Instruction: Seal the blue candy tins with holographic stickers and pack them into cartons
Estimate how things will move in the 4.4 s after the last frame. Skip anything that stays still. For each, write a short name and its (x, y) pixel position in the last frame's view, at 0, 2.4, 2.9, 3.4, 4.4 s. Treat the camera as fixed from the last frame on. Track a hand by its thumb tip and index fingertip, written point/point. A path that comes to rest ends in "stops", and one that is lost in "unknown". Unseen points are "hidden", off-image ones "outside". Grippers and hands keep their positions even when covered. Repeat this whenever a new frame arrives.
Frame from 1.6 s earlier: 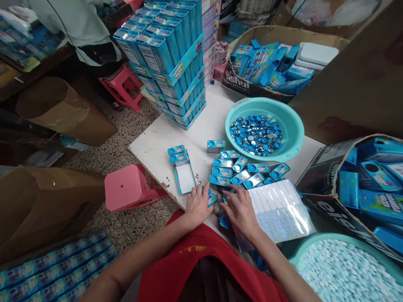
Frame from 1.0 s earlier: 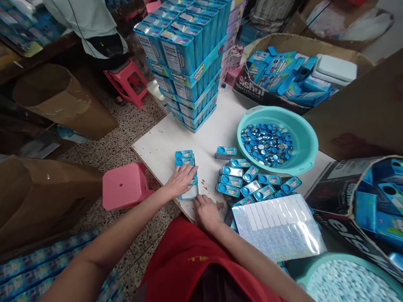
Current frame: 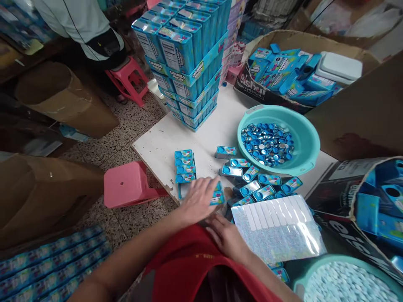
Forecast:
blue cardboard display tray: hidden hidden hidden (246, 169) (207, 163)
blue candy tin: (214, 188) (161, 158) stops
blue candy tin: (215, 198) (157, 165) stops
blue candy tin: (226, 151) (226, 151) (233, 153) (193, 184) (192, 183)
blue candy tin: hidden (243, 160) (242, 161) (199, 193) (193, 192)
blue candy tin: hidden (236, 169) (237, 169) (194, 202) (190, 202)
left hand: (217, 200)/(218, 176) (228, 177)/(236, 157) (236, 176)/(244, 156) (194, 202)/(198, 186) (191, 200)/(198, 181)

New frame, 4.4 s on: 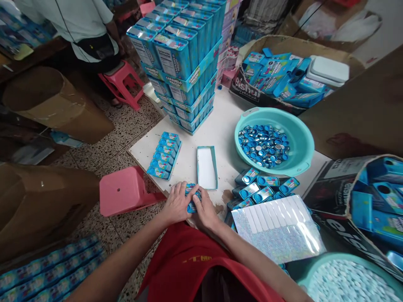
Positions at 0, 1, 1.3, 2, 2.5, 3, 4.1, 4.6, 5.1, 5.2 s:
holographic sticker sheet: (278, 229) (278, 229) (282, 233) (288, 234) (290, 237) (291, 238) (298, 235) stops
blue cardboard display tray: (207, 167) (207, 170) (206, 169) (206, 169) (206, 169) (206, 169) (205, 168) (205, 169) (196, 156) (195, 152)
blue candy tin: (192, 188) (206, 145) (207, 145) (207, 145) (207, 145) (207, 145) (207, 145) (206, 146) (203, 134) (204, 131)
blue candy tin: (193, 197) (204, 153) (205, 153) (205, 153) (205, 153) (205, 153) (205, 153) (205, 153) (200, 140) (200, 137)
blue candy tin: (191, 207) (203, 161) (205, 161) (205, 161) (205, 161) (205, 161) (205, 161) (205, 161) (198, 148) (197, 144)
blue candy tin: hidden (251, 174) (251, 175) (238, 183) (238, 184) (238, 182) (209, 167) (206, 168) (198, 159) (197, 158)
blue candy tin: hidden (252, 187) (251, 187) (240, 194) (240, 195) (241, 192) (209, 176) (206, 176) (196, 166) (195, 165)
blue candy tin: hidden hidden (244, 205) (243, 207) (243, 203) (243, 202) (209, 183) (207, 184) (194, 173) (192, 172)
left hand: (192, 205)/(198, 186) (221, 174)/(226, 152) (254, 195)/(251, 165) (246, 206)/(242, 177) (240, 207)/(245, 182) (239, 208)/(248, 183) (208, 186)/(220, 169) (217, 180)/(217, 157) (206, 159)/(202, 147) (204, 155)/(200, 144)
right hand: (196, 196)/(195, 187) (224, 186)/(223, 181) (262, 208)/(261, 200) (253, 204)/(251, 197) (254, 205)/(252, 197) (248, 202)/(251, 203) (218, 183)/(215, 175) (220, 179)/(217, 174) (211, 161)/(199, 160) (208, 159)/(198, 157)

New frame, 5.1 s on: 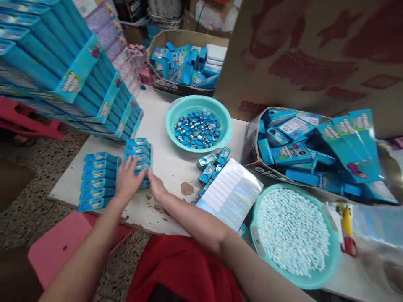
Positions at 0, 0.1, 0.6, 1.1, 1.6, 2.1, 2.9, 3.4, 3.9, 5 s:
holographic sticker sheet: (229, 198) (229, 198) (225, 198) (255, 138) (287, 133) (274, 136) stops
blue cardboard display tray: hidden hidden hidden hidden outside outside (266, 206) (181, 215) (179, 216) (177, 210)
blue candy tin: (137, 159) (131, 156) (128, 156) stops
blue candy tin: (140, 170) (138, 170) (124, 164) stops
blue candy tin: (140, 179) (138, 178) (121, 173) stops
blue candy tin: (140, 187) (137, 187) (117, 182) stops
blue candy tin: hidden hidden hidden hidden hidden (202, 216) (200, 213) (152, 208) (175, 198) (171, 182)
blue candy tin: hidden hidden hidden hidden hidden (211, 214) hidden hidden (170, 209) (172, 191)
left hand: (145, 168)/(138, 157) (139, 165)/(132, 155) (202, 194)/(199, 196) (225, 146)/(215, 139) (282, 138)/(286, 116) (301, 150)/(322, 136) (203, 220)/(194, 193) (155, 212)/(149, 191) (167, 212)/(169, 186) (221, 237)/(220, 213)
right hand: (148, 168)/(141, 171) (140, 168)/(136, 169) (231, 180)/(238, 164) (368, 138)/(377, 142) (364, 142)/(377, 152) outside (262, 228)/(259, 224) (172, 229)/(169, 226) (191, 221)/(191, 213) (237, 231)/(236, 221)

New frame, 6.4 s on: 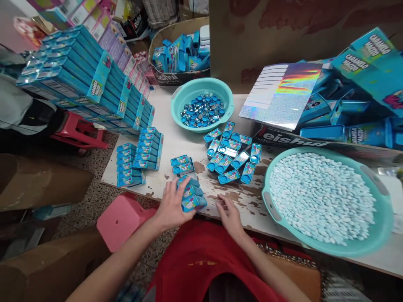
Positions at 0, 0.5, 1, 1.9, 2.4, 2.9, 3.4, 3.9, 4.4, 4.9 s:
blue cardboard display tray: (188, 183) (187, 181) (188, 182) (186, 180) (186, 176) (186, 165) stops
blue cardboard display tray: (381, 71) (381, 71) (381, 71) (381, 71) (381, 71) outside outside (209, 182) (177, 180) (177, 180)
blue cardboard display tray: hidden hidden hidden hidden hidden (365, 48) (200, 123) (198, 115) stops
blue candy tin: (183, 169) (183, 169) (183, 169) (181, 165) (180, 163) (180, 161) hidden hidden hidden hidden
blue candy tin: (188, 184) (185, 177) (184, 175) (182, 174) (182, 172) (179, 170) hidden hidden hidden hidden
blue candy tin: (191, 194) (188, 188) (186, 183) (184, 182) hidden hidden hidden hidden hidden hidden
blue candy tin: (193, 203) (191, 197) (187, 192) (186, 191) hidden hidden hidden hidden hidden hidden
blue candy tin: (229, 176) (229, 176) (228, 179) (187, 198) hidden hidden hidden hidden hidden hidden
left hand: (197, 206)/(193, 177) (190, 193)/(191, 172) (235, 189)/(244, 180) (186, 206)/(193, 196) (200, 194)/(199, 178) (216, 183)/(206, 160) (180, 98)/(186, 99) (197, 174)/(189, 162) (216, 169)/(205, 153) (220, 168)/(203, 146)
right hand: (217, 202)/(216, 194) (200, 199)/(197, 187) (225, 204)/(223, 199) (201, 198)/(195, 188) (288, 145)/(282, 136) outside/(400, 82) (379, 130)/(366, 149) (212, 207)/(208, 198) (242, 184)/(237, 156) (238, 184)/(237, 160)

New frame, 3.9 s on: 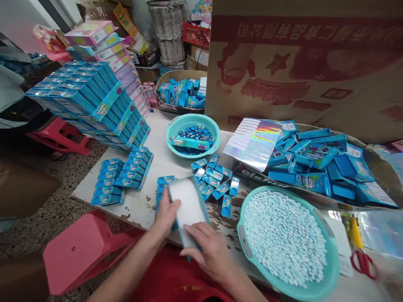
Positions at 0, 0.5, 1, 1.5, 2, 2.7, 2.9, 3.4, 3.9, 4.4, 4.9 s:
blue cardboard display tray: (190, 211) (160, 206) (160, 206) (161, 215) (157, 209) (157, 209) (158, 214) (159, 211) stops
blue candy tin: hidden (195, 187) (193, 188) (155, 186) (151, 180) stops
blue candy tin: hidden (201, 195) (196, 195) (157, 196) (153, 190) stops
blue candy tin: hidden hidden hidden (219, 195) (220, 193) (160, 207) (160, 200) (157, 200) stops
blue candy tin: hidden hidden hidden (220, 205) (225, 203) (160, 221) (164, 209) (161, 210) (155, 211) stops
blue candy tin: hidden hidden hidden hidden hidden (227, 192) (227, 192) (227, 192) (226, 194) (213, 205) (204, 197)
blue candy tin: hidden hidden hidden (233, 190) (233, 190) (233, 190) (233, 190) (233, 190) (231, 189) (218, 202) (208, 204)
left hand: (180, 202)/(175, 187) (198, 198)/(191, 181) (202, 198)/(190, 175) (161, 199)/(163, 178) (199, 199)/(198, 179) (163, 225)/(163, 197) (164, 213)/(166, 195) (164, 212)/(167, 197) (205, 243)/(208, 225) (195, 187)/(197, 176) (207, 211)/(207, 189)
right hand: (189, 239)/(186, 228) (221, 215)/(218, 187) (217, 215)/(218, 191) (180, 215)/(178, 213) (213, 203)/(210, 195) (181, 223)/(183, 208) (177, 222)/(174, 210) (183, 218)/(180, 207) (227, 187)/(233, 176) (219, 197)/(220, 193) unknown

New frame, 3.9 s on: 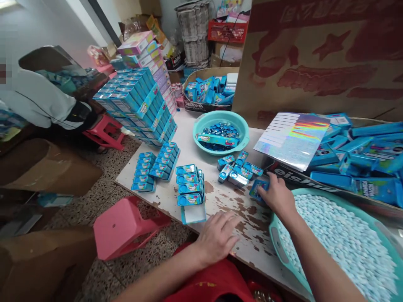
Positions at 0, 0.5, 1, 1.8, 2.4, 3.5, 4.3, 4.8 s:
blue candy tin: (256, 191) (240, 201) (231, 193) (192, 209) (191, 206) (186, 204) (190, 203) (190, 205)
blue candy tin: (262, 186) (246, 199) (236, 199) (190, 222) (193, 218) (199, 215) (199, 214) (178, 226)
left hand: (235, 235)/(239, 218) (222, 182)/(224, 171) (233, 207)/(234, 185) (190, 223)/(194, 198) (193, 222)/(197, 203) (194, 221)/(199, 207) (199, 221)/(204, 210) (174, 231)/(175, 218)
right hand: (257, 184)/(264, 173) (247, 194)/(248, 190) unknown

